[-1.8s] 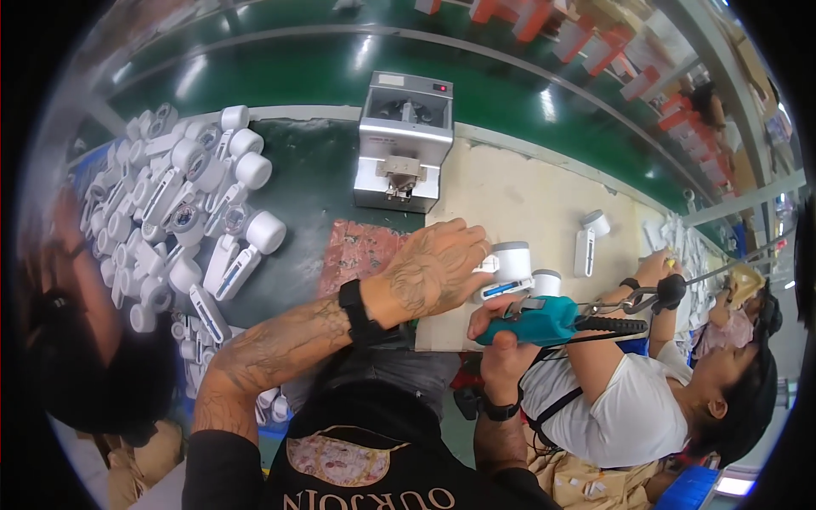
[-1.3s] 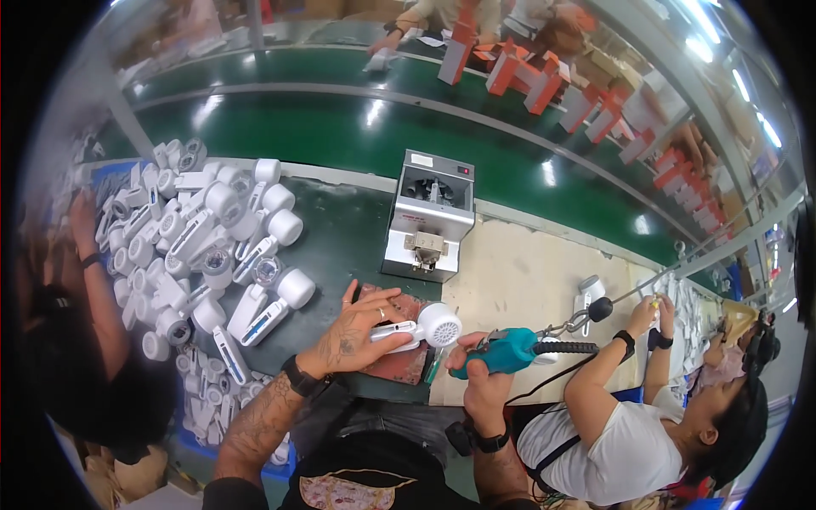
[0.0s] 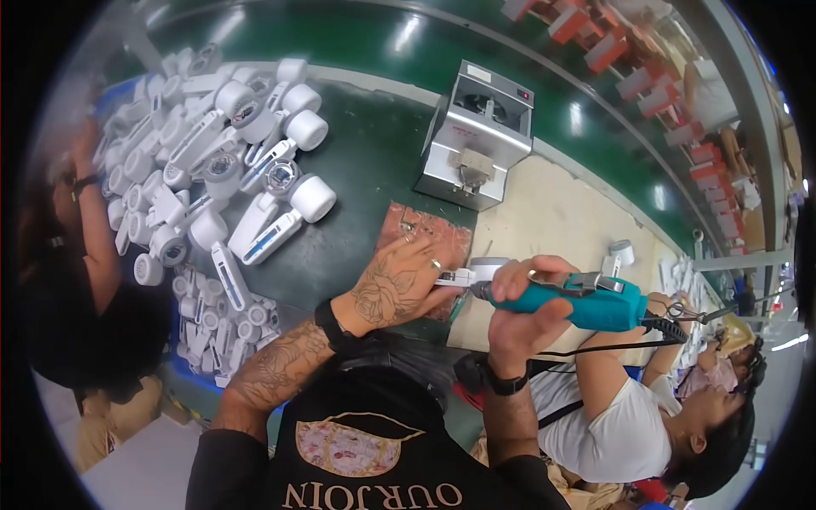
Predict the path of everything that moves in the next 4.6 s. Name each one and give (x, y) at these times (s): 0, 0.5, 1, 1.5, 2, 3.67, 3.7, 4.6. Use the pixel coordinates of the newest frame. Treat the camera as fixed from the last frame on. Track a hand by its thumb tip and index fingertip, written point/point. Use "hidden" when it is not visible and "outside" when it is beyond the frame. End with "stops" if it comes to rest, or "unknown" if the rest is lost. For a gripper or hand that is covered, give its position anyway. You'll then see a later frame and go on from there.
teal electric screwdriver: (570, 297) (561, 294) (561, 288) (568, 179) (538, 144) (544, 152) (540, 148) (550, 247)
white handheld fan: (467, 274) (458, 286) (456, 284) (464, 276) (456, 260) (462, 258) stops
left hand: (456, 293)/(453, 267) (455, 300)/(453, 274) (457, 297)/(453, 272) (451, 291)/(459, 257) (455, 275)/(466, 236) (457, 272)/(469, 235) (454, 271)/(467, 235) (454, 265)/(468, 233)
right hand: (570, 315)/(539, 258) (547, 305)/(523, 251) (547, 303)/(521, 245) (555, 166)/(529, 152) (512, 133)/(499, 140) (518, 138)/(505, 142) (516, 139)/(503, 145) (519, 241)/(508, 236)

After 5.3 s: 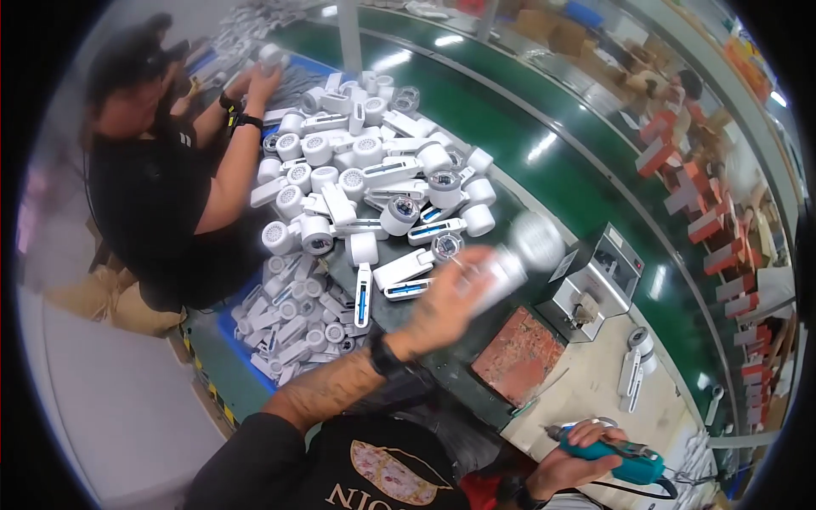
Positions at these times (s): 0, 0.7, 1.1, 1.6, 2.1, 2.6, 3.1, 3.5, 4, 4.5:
teal electric screwdriver: (612, 454) (581, 458) (574, 495) (608, 434) (650, 334) (634, 319) (620, 367) (616, 362) (637, 313) (624, 382)
white handheld fan: (607, 421) (607, 421) (599, 426) (576, 394) (552, 370) (552, 370) (552, 372) (552, 370) (545, 368) (552, 369)
left hand: (488, 283)/(492, 262) (540, 321)/(545, 314) (585, 431)/(593, 411) (549, 404)/(554, 386) (532, 383)/(548, 357) (533, 383)/(547, 358) (534, 383)/(548, 359) (535, 382)/(548, 357) stops
right hand: (619, 464)/(611, 428) (562, 463)/(562, 432) (552, 493)/(558, 465) (600, 427)/(598, 414) (651, 319)/(636, 304) (624, 305)/(611, 306) (612, 354)/(598, 346) (606, 346)/(592, 349) (630, 296)/(619, 295) (619, 370)/(603, 355)

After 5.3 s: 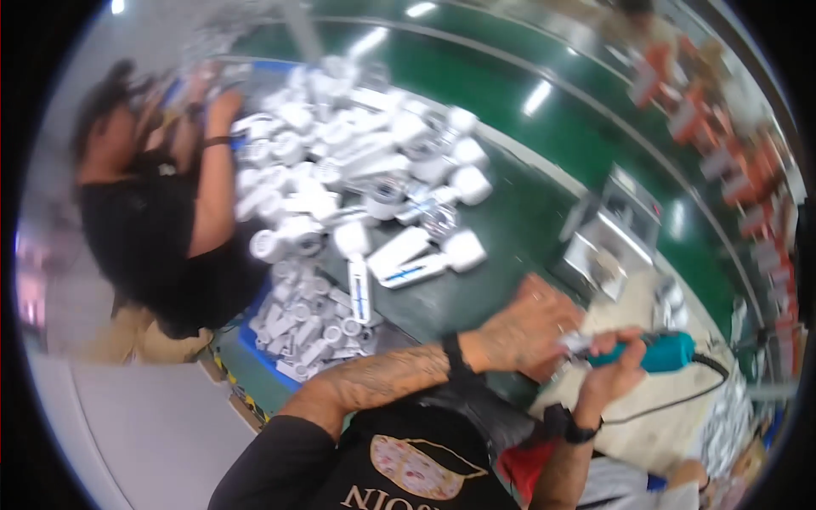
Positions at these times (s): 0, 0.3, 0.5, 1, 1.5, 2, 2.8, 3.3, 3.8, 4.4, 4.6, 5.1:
teal electric screwdriver: (644, 353) (659, 417) (647, 427) (623, 414) (629, 429) (617, 448) (629, 424) (630, 419) (623, 412) (630, 419) stops
white handheld fan: (576, 344) (558, 326) (397, 148) hidden hidden hidden hidden hidden hidden hidden hidden hidden
left hand: (561, 348)/(574, 329) (528, 335)/(534, 312) (389, 165)/(388, 152) (300, 410)/(386, 352) unknown
right hand: (639, 345)/(618, 337) (683, 436)/(667, 395) (658, 439)/(640, 399) (622, 430)/(611, 390) (617, 441)/(610, 400) (606, 459)/(601, 418) (614, 431)/(610, 394) (618, 425)/(611, 391) (610, 416)/(604, 384) (617, 421)/(613, 389) (621, 426)/(617, 391) (614, 423)/(616, 389)

